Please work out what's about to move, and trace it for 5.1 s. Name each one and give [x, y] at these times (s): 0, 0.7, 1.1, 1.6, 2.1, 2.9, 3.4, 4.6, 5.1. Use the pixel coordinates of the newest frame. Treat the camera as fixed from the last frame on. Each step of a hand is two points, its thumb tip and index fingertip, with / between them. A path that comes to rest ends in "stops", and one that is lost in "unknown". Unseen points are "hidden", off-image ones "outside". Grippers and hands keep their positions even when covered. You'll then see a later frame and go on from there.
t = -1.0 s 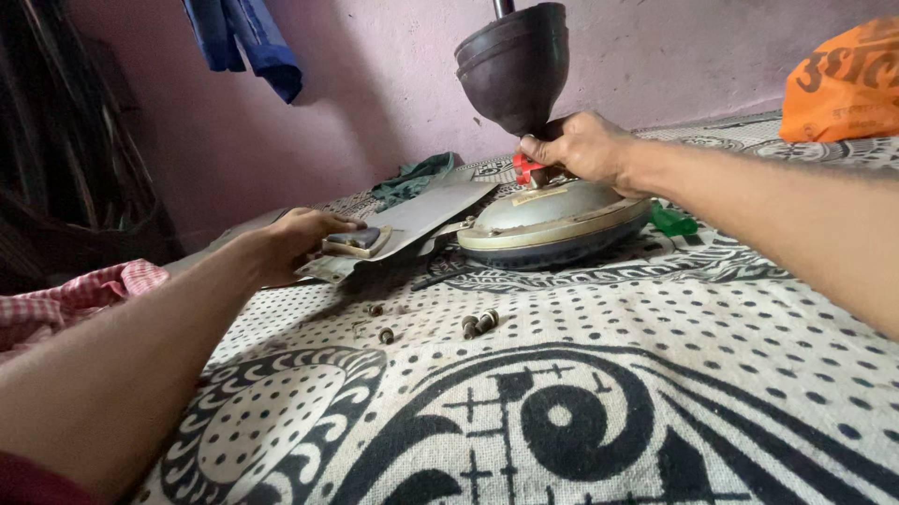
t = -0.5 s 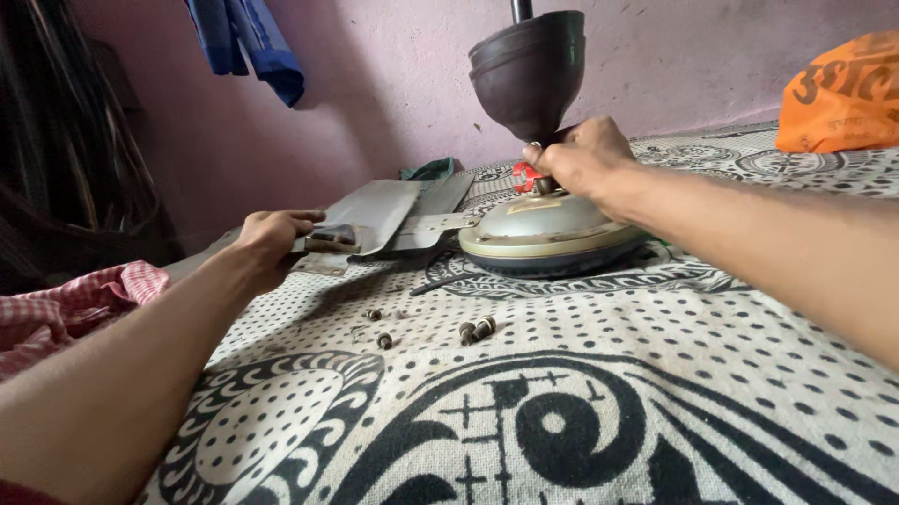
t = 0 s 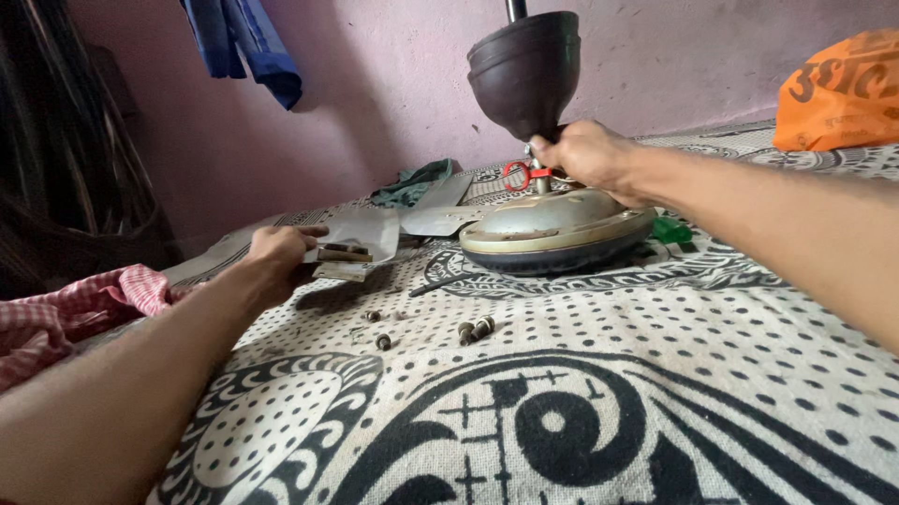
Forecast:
white metal fan blade: [357, 238] [372, 240] [373, 241] [378, 242] [378, 243] [346, 204] [351, 232] [381, 241] [383, 240]
left hand: [312, 238]/[331, 233] [323, 245]/[342, 244] [329, 250]/[345, 250] [331, 252]/[347, 252] [334, 254]/[348, 256] [307, 223]/[310, 207] [315, 233]/[322, 216] [362, 246]/[370, 238] [357, 245]/[371, 235]
right hand: [530, 151]/[528, 170] [528, 164]/[538, 159] [528, 162]/[524, 162] [539, 188]/[535, 169] [551, 180]/[541, 163] [547, 175]/[563, 178] [560, 179]/[567, 182] [538, 191]/[560, 150] [552, 182]/[591, 144]

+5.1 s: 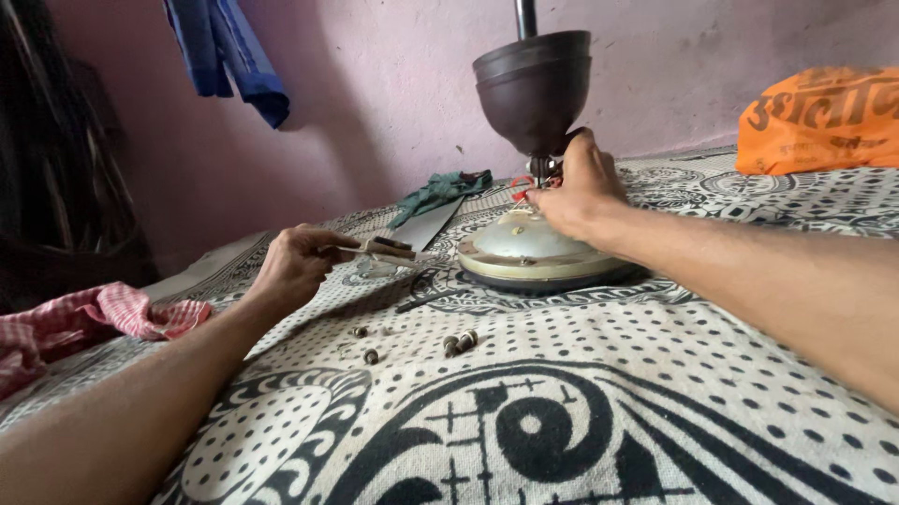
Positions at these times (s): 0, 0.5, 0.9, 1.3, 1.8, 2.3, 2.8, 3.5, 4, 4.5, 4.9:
white metal fan blade: [371, 250] [380, 247] [383, 252] [386, 251] [385, 234] [389, 194] [361, 160] [253, 236] [213, 254] [215, 280] [244, 302]
left hand: [345, 254]/[359, 245] [356, 253]/[365, 244] [358, 255]/[367, 248] [362, 256]/[371, 247] [358, 227]/[362, 228] [310, 217]/[302, 244] [318, 225]/[333, 263] [226, 225]/[207, 233] [186, 246]/[168, 251] [188, 274]/[175, 279] [198, 288]/[178, 317]
right hand: [535, 195]/[571, 160] [523, 197]/[555, 157] [549, 163]/[572, 115] [447, 241]/[441, 187] [423, 265]/[419, 226] [445, 173]/[466, 191] [475, 122]/[473, 142] [461, 192]/[464, 218] [464, 252]/[474, 247] [464, 251]/[475, 248] [477, 262]/[478, 253]

